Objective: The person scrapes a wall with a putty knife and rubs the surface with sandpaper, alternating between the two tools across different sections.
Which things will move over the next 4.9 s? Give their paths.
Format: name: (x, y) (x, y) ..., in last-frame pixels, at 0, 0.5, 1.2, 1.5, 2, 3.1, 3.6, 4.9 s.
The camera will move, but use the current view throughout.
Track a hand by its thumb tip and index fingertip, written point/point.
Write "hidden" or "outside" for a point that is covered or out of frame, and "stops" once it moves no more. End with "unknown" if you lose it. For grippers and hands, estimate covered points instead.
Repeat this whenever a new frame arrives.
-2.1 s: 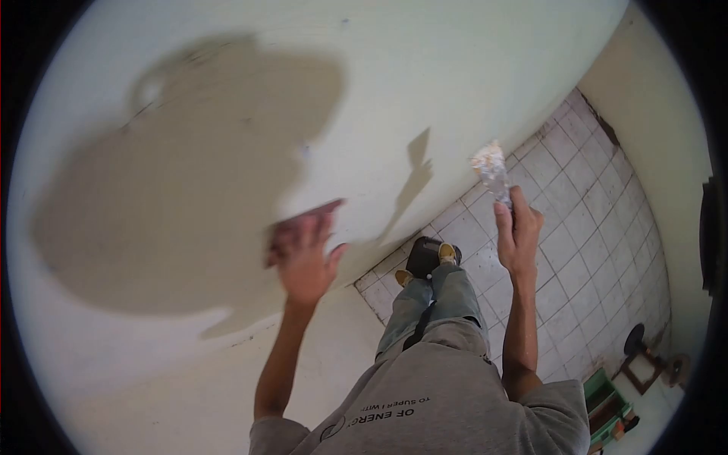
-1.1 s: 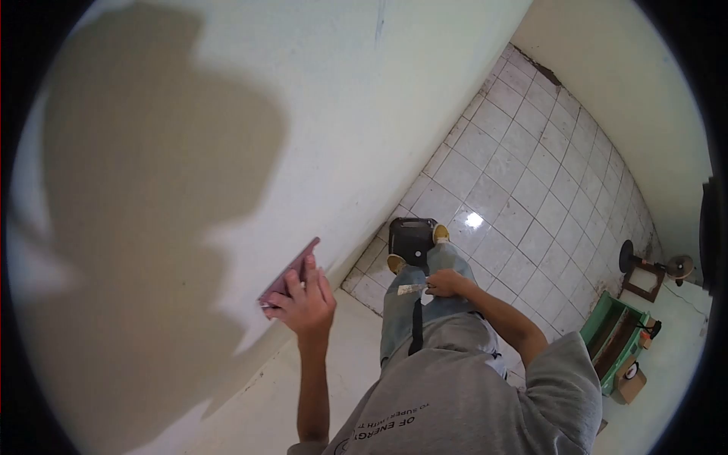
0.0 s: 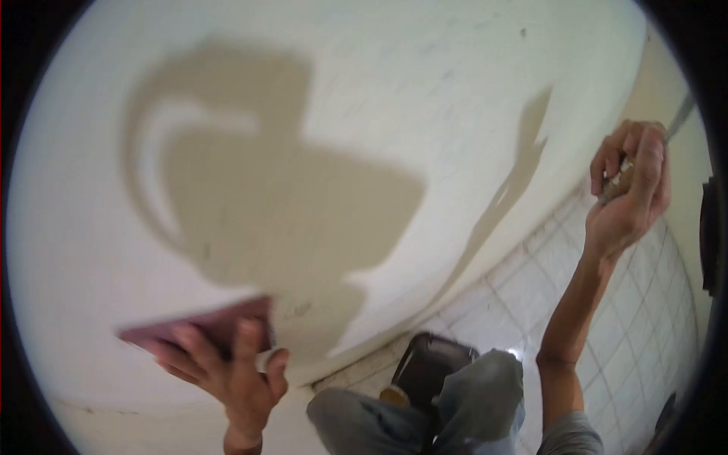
maroon sandpaper sheet: (210, 330) (66, 317) (367, 306) (60, 325) (138, 315) (122, 228) (375, 229) (405, 227)
metal putty knife: (654, 148) hidden (638, 136) (469, 206) (519, 239) (574, 243) (508, 277) (670, 270)
left hand: (293, 350)/(251, 308) (178, 314)/(53, 296) (388, 334)/(402, 298) unknown

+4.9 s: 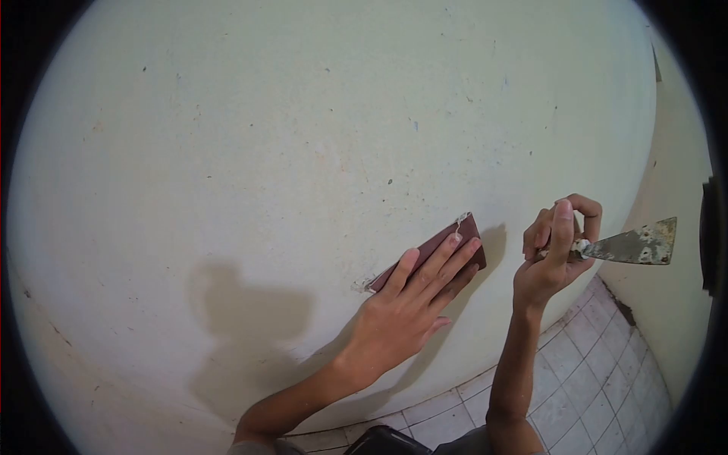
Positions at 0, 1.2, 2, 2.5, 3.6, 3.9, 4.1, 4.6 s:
maroon sandpaper sheet: (432, 258) (406, 308) (413, 211) (419, 330) (410, 338) (422, 337) stops
metal putty knife: (603, 248) (603, 248) (589, 227) (514, 309) (485, 295) (455, 306) (451, 300) (465, 290)
left hand: (447, 324)/(474, 274) (404, 381)/(441, 320) (462, 305)/(452, 218) (420, 367)/(448, 330) (407, 377)/(434, 339) (422, 371)/(447, 334) (418, 377)/(436, 338) (422, 381)/(434, 340)
right hand: (567, 201)/(561, 209) (578, 205)/(567, 211) (563, 197)/(556, 205) (515, 317)/(530, 318) (482, 299)/(499, 304) (464, 313)/(480, 314) (457, 305)/(475, 310) (469, 299)/(482, 306)

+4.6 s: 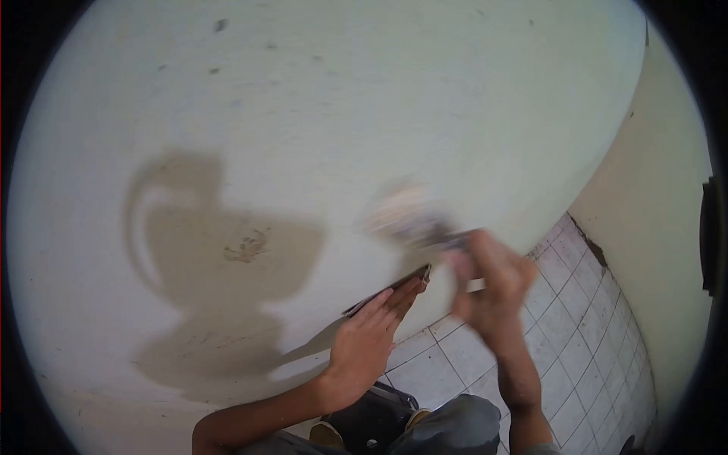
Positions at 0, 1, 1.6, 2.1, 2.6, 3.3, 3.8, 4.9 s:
maroon sandpaper sheet: (389, 291) (376, 299) (374, 300) (374, 300) (371, 296) (310, 170) (400, 201) (295, 260)
metal putty knife: (438, 233) (406, 217) (413, 267) (418, 242) (444, 257) (563, 246) (565, 261) (499, 299)
left hand: (390, 347)/(399, 296) (384, 339)/(399, 292) (381, 350)/(393, 304) (382, 355)/(391, 309) (382, 341)/(405, 296) (392, 252)/(400, 160) (446, 270)/(435, 183) (342, 316)/(318, 248)
right hand: (446, 247)/(465, 256) (394, 240)/(418, 255) (400, 276)/(418, 284) (405, 255)/(421, 263) (444, 271)/(458, 285) (549, 273)/(527, 290) (544, 293)/(515, 293) (499, 311)/(469, 320)

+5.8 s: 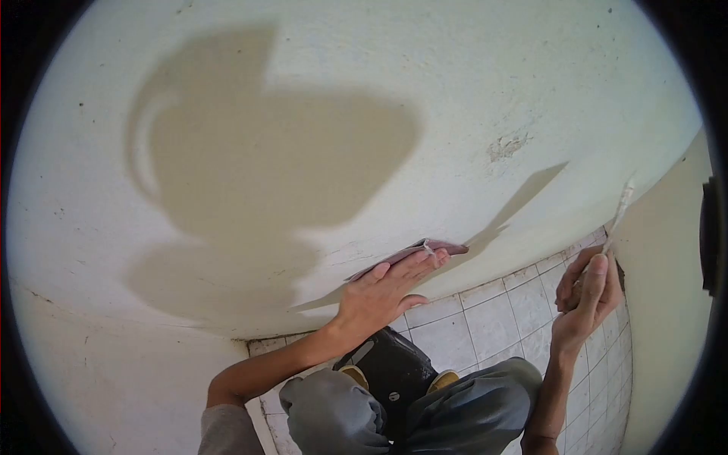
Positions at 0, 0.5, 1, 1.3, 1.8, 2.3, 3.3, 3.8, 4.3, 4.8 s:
maroon sandpaper sheet: (407, 258) (414, 263) (428, 266) (463, 236) (484, 246) (460, 272) (602, 165) (600, 168) (603, 170) (602, 173)
metal putty knife: (610, 237) (606, 236) (538, 265) (570, 268) (575, 288) (554, 318) (493, 276) (499, 271) (497, 284) (492, 283)
left hand: (411, 297)/(435, 256) (422, 299)/(446, 263) (427, 298)/(455, 265) (459, 272)/(494, 238) (481, 295)/(505, 246) (446, 288)/(476, 270) (573, 203)/(607, 153) (561, 206)/(605, 153) (565, 207)/(610, 157) (568, 207)/(611, 157)
right hand: (604, 259)/(574, 267) (604, 249)/(585, 274) (535, 275)/(533, 287) (566, 279)/(558, 297) (573, 298)/(567, 313) (549, 331)/(546, 346) (493, 284)/(496, 285) (496, 276)/(498, 279) (500, 291)/(500, 293) (496, 293)/(496, 297)

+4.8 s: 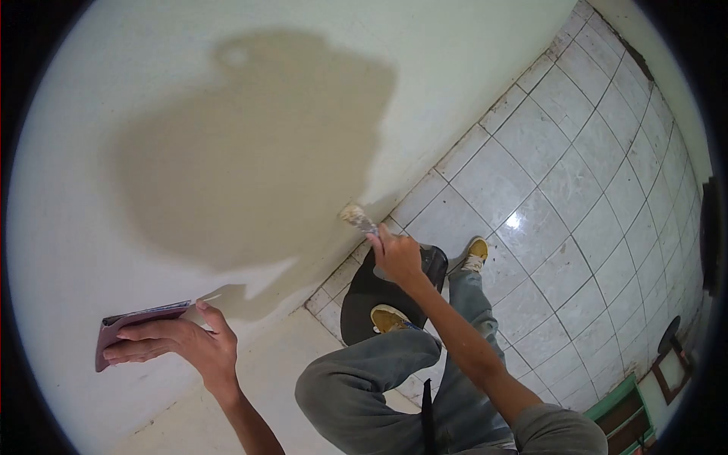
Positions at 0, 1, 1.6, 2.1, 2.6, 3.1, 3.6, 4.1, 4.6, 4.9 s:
maroon sandpaper sheet: (139, 332) (149, 329) (272, 171) (394, 55) hidden hidden hidden hidden hidden hidden
metal putty knife: (366, 226) (357, 238) (489, 276) (585, 277) hidden hidden hidden hidden hidden hidden
left hand: (200, 298)/(118, 333) (216, 288)/(125, 327) (341, 221)/(314, 142) (418, 137)/(452, 30) unknown
right hand: (374, 238)/(385, 234) (363, 251)/(373, 248) (489, 281)/(493, 288) (585, 293)/(571, 307) unknown

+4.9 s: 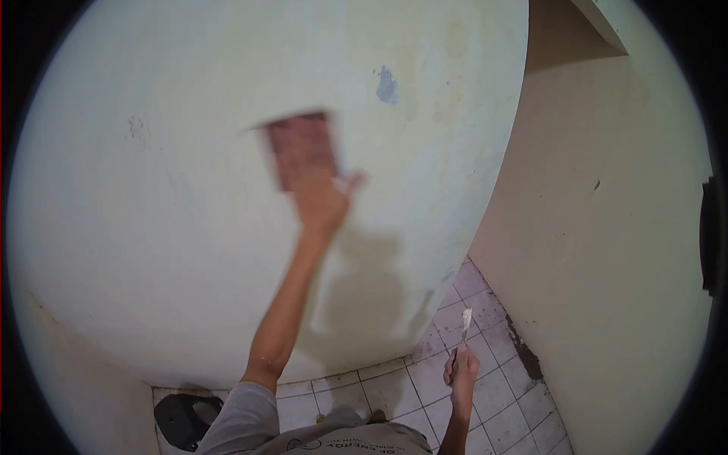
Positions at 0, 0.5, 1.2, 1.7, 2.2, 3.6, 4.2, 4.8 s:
maroon sandpaper sheet: (301, 150) (233, 96) (357, 211) (253, 255) (97, 266) (147, 227) (188, 253) (185, 234)
metal putty knife: (464, 334) (469, 343) (459, 341) (357, 314) (278, 302) (318, 337) (257, 298) (340, 314)
left hand: (363, 171)/(320, 123) (304, 107)/(257, 65) (375, 257)/(385, 211) (287, 282)/(263, 246) (117, 256)/(92, 254) (168, 260)/(148, 219) (207, 269)/(191, 239) (211, 246)/(190, 218)
right hand: (464, 344)/(454, 359) (469, 352)/(461, 367) (457, 354)/(449, 362) (353, 328)/(347, 341) (277, 314)/(277, 331) (312, 354)/(309, 365) (251, 313)/(251, 328) (333, 326)/(325, 342)

